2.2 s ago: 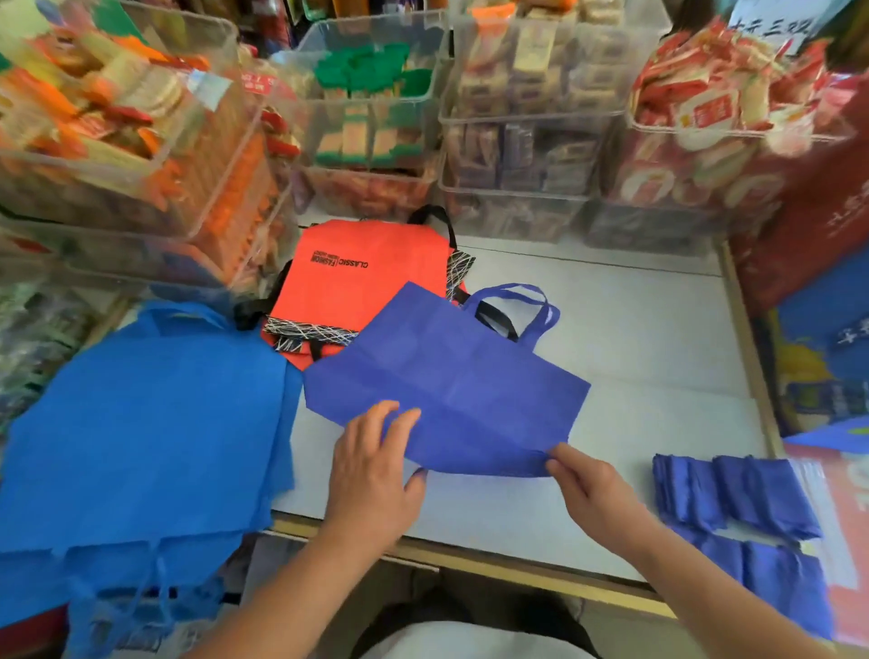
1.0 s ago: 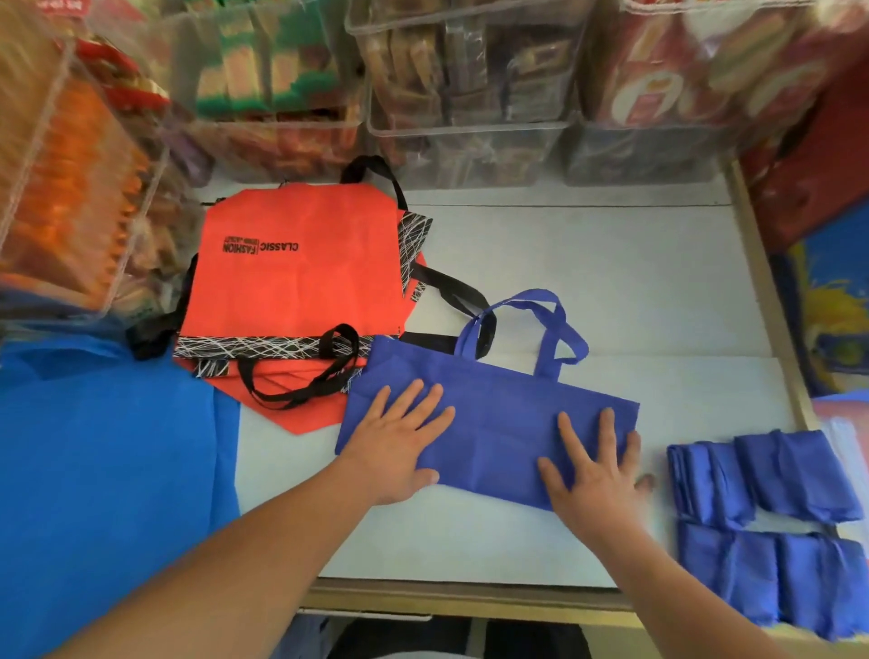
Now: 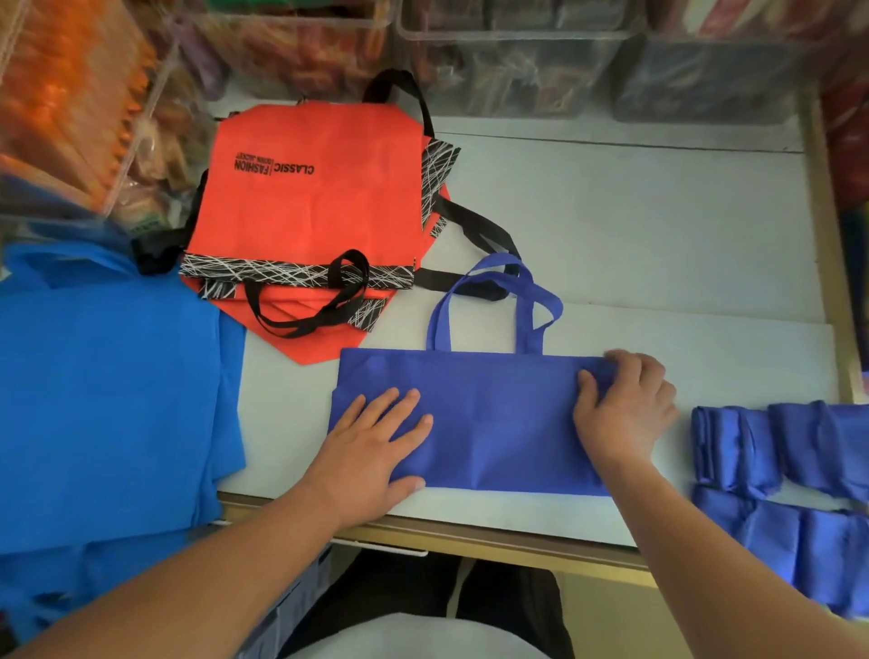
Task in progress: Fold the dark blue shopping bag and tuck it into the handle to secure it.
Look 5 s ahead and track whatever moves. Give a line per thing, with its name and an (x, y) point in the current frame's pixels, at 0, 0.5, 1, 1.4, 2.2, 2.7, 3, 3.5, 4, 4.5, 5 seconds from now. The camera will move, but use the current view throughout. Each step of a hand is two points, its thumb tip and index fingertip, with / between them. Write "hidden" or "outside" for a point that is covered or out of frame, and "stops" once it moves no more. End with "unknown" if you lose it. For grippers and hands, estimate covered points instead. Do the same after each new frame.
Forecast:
dark blue shopping bag: (478, 421) (481, 417) (478, 404) (488, 400) (546, 374) (574, 330) (567, 333) (568, 395) (548, 395) (538, 397) (537, 383)
left hand: (420, 477)/(424, 419) (418, 483)/(424, 417) (392, 426)/(377, 433) (381, 397)/(400, 373) (473, 452)/(484, 435) (518, 480)/(516, 420) (498, 426)/(507, 411) (547, 440)/(544, 411) (527, 390)/(514, 400) (521, 472)/(531, 409) (516, 382)/(506, 395)
right hand: (590, 380)/(606, 364) (517, 447)/(528, 397) (561, 467)/(556, 426) (587, 368)/(605, 358) (630, 263)/(664, 237) (554, 397)/(541, 378) (564, 419)/(535, 382) (580, 420)/(556, 434) (557, 333)/(563, 289) (534, 333)/(539, 323) (527, 351)/(533, 344)

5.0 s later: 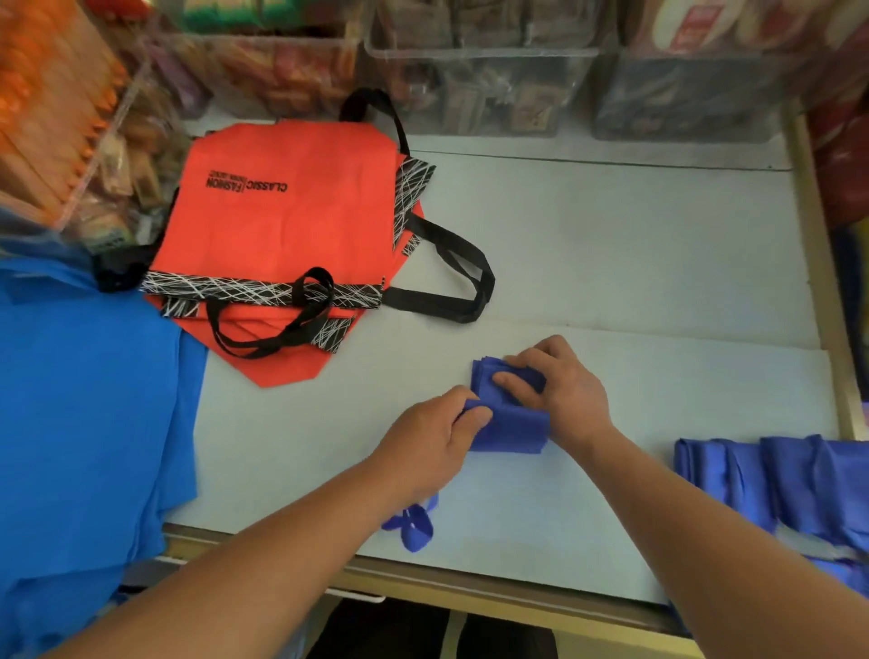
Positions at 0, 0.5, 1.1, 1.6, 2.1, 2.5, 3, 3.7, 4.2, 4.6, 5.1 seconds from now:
dark blue shopping bag: (508, 410) (506, 403) (493, 402) (499, 403) (501, 404) (490, 406) (498, 405) (491, 407) (484, 411) (489, 411) (492, 413)
left hand: (482, 409)/(473, 423) (492, 380)/(480, 347) (491, 423)/(494, 356) (397, 443)/(388, 444) (379, 454)/(382, 445) (383, 431)/(371, 423) (397, 383)/(383, 409) (367, 450)/(371, 436) (409, 378)/(393, 396) (411, 400)/(400, 423) (430, 394)/(416, 421)
right hand: (498, 375)/(507, 367) (520, 372)/(516, 366) (492, 385)/(491, 349) (483, 390)/(478, 371) (472, 405)/(477, 371) (471, 405)/(477, 373) (442, 416)/(470, 393) (442, 415)/(466, 398) (435, 414)/(460, 397) (442, 421)/(466, 398) (456, 414)/(462, 403)

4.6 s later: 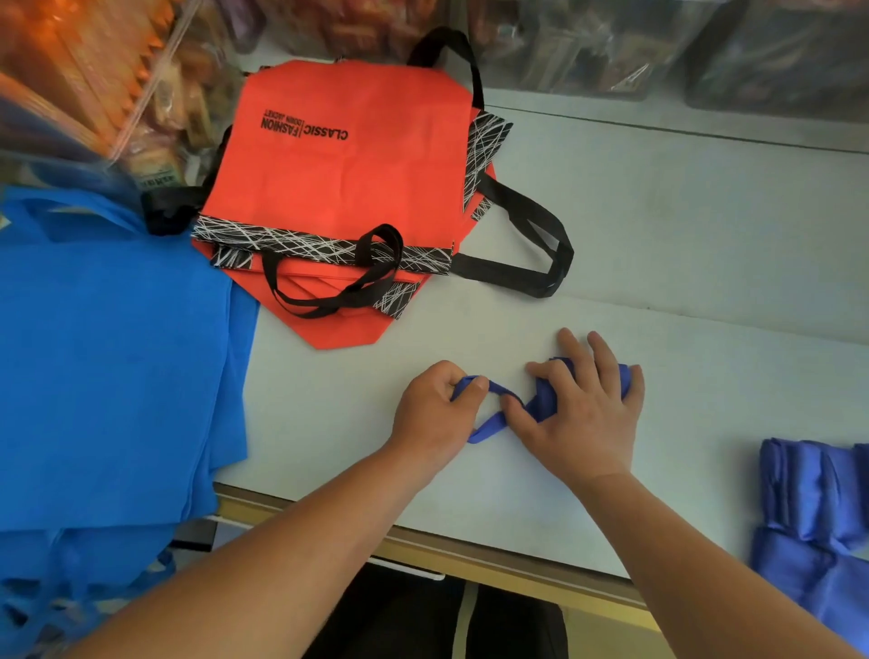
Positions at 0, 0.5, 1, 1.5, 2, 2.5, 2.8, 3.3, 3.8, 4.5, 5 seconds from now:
dark blue shopping bag: (563, 394) (567, 396) (584, 407) (713, 467) outside outside outside outside (837, 485) outside outside
left hand: (479, 376)/(465, 399) (498, 371)/(483, 398) (506, 364)/(487, 392) (587, 391)/(559, 411) outside (848, 384)/outside outside (801, 535)/(791, 438) (731, 466)/(740, 464) outside/(830, 464) outside
right hand: (509, 400)/(533, 378) (527, 395)/(530, 383) (570, 393)/(631, 383) (751, 514)/(770, 466) outside outside outside outside (794, 465)/outside (830, 517)/outside outside

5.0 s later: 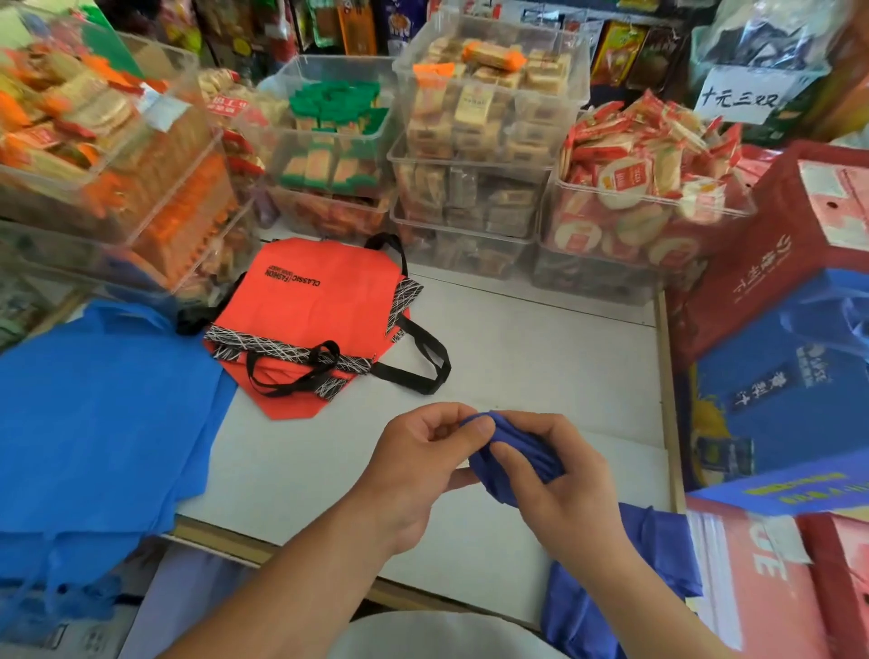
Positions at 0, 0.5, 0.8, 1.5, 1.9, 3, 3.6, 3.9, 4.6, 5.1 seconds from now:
dark blue shopping bag: (512, 458) (513, 465) (516, 466) (531, 443) (525, 456) (540, 474) (497, 474) (452, 485) (615, 481) (638, 473)
left hand: (483, 425)/(487, 426) (487, 446)/(498, 449) (485, 442)/(487, 442) (485, 416)/(495, 413) (493, 441)/(497, 444) (509, 441)/(506, 408) (476, 456)/(479, 425) (444, 457)/(447, 436) (594, 479)/(592, 477) (621, 469)/(610, 471)
right hand: (499, 452)/(503, 424) (511, 459)/(496, 432) (519, 458)/(499, 441) (521, 447)/(515, 414) (522, 457)/(501, 429) (538, 435)/(539, 433) (511, 436)/(509, 431) (466, 437)/(461, 439) (677, 510)/(664, 522) (719, 547)/(710, 545)

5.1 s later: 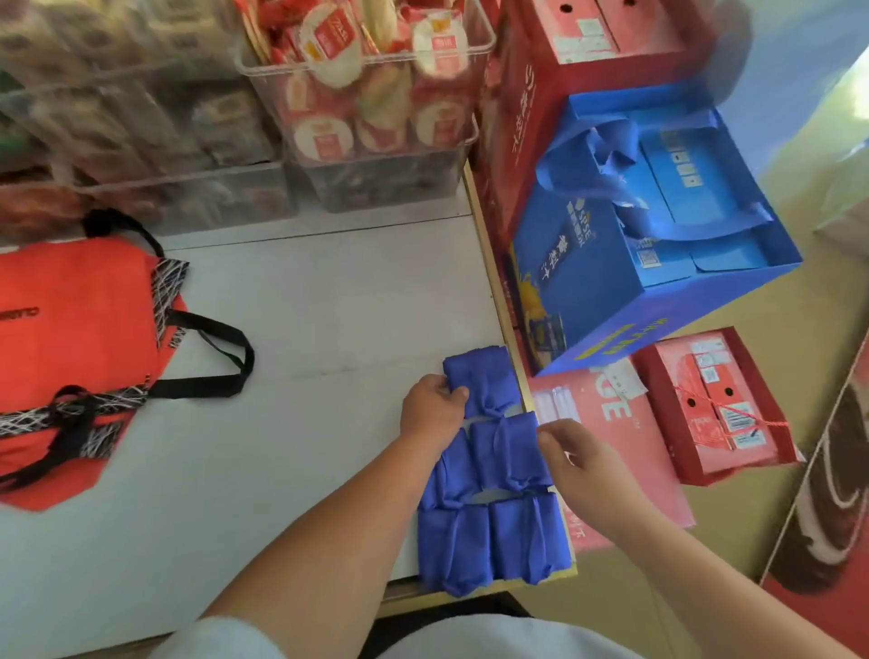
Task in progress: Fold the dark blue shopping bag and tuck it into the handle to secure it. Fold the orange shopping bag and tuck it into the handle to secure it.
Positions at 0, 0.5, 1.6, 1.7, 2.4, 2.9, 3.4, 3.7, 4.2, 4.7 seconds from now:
orange shopping bag with black handles: (61, 340) (61, 340) (66, 335) (74, 335) (48, 409) (158, 453) (221, 488) (252, 488) (270, 525) (271, 503)
left hand: (459, 388)/(453, 392) (420, 486)/(394, 448) outside outside outside (27, 609)/(44, 593) (172, 617)/(183, 585) (73, 620)/(60, 635) (154, 656)/(167, 583) (166, 560)/(163, 531)
right hand: (545, 439)/(536, 442) (492, 485)/(503, 465) outside/(16, 487) outside outside (187, 529)/(182, 523) (213, 573)/(195, 557) (284, 507)/(272, 501) (304, 487)/(321, 475) (241, 521)/(253, 458)

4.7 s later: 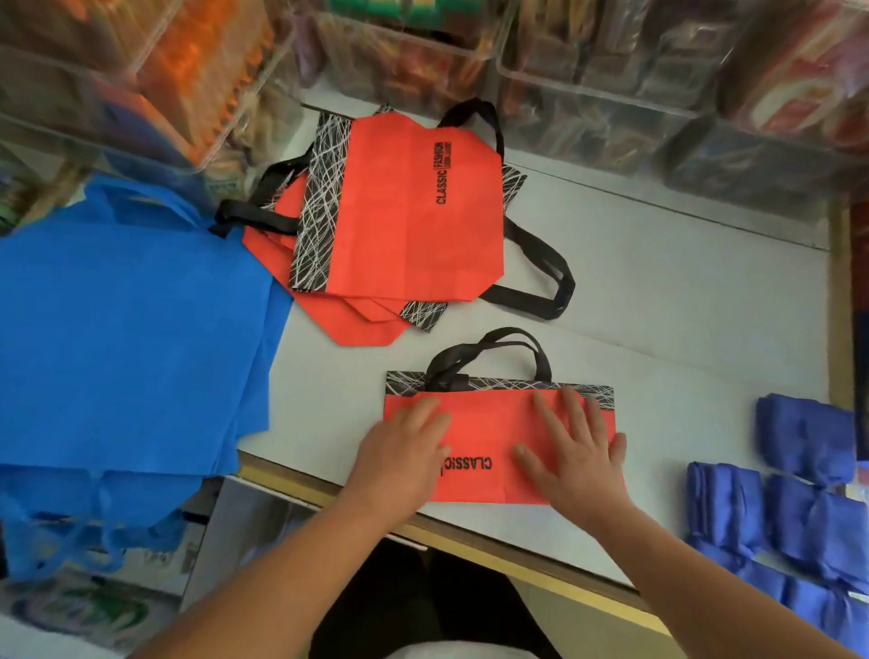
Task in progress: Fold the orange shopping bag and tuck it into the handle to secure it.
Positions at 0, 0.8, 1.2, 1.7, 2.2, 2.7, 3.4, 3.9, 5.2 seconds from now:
orange shopping bag with black handles: (497, 440) (505, 427) (498, 425) (513, 414) (515, 414) (516, 408) (512, 405) (515, 404) (547, 385)
left hand: (445, 448)/(446, 420) (445, 333)/(447, 295) (442, 396)/(429, 359) (485, 441)/(486, 376) (476, 459)/(495, 403) (469, 439)/(452, 433) (459, 391)/(474, 373) (476, 415)/(484, 369) (507, 348)/(506, 361)
right hand: (517, 450)/(537, 395) (504, 432)/(535, 373) (517, 426)/(543, 375) (533, 407)/(559, 362) (546, 408)/(562, 364) (536, 472)/(535, 436) (592, 380)/(593, 377) (568, 379)/(593, 364) (532, 428)/(521, 401)

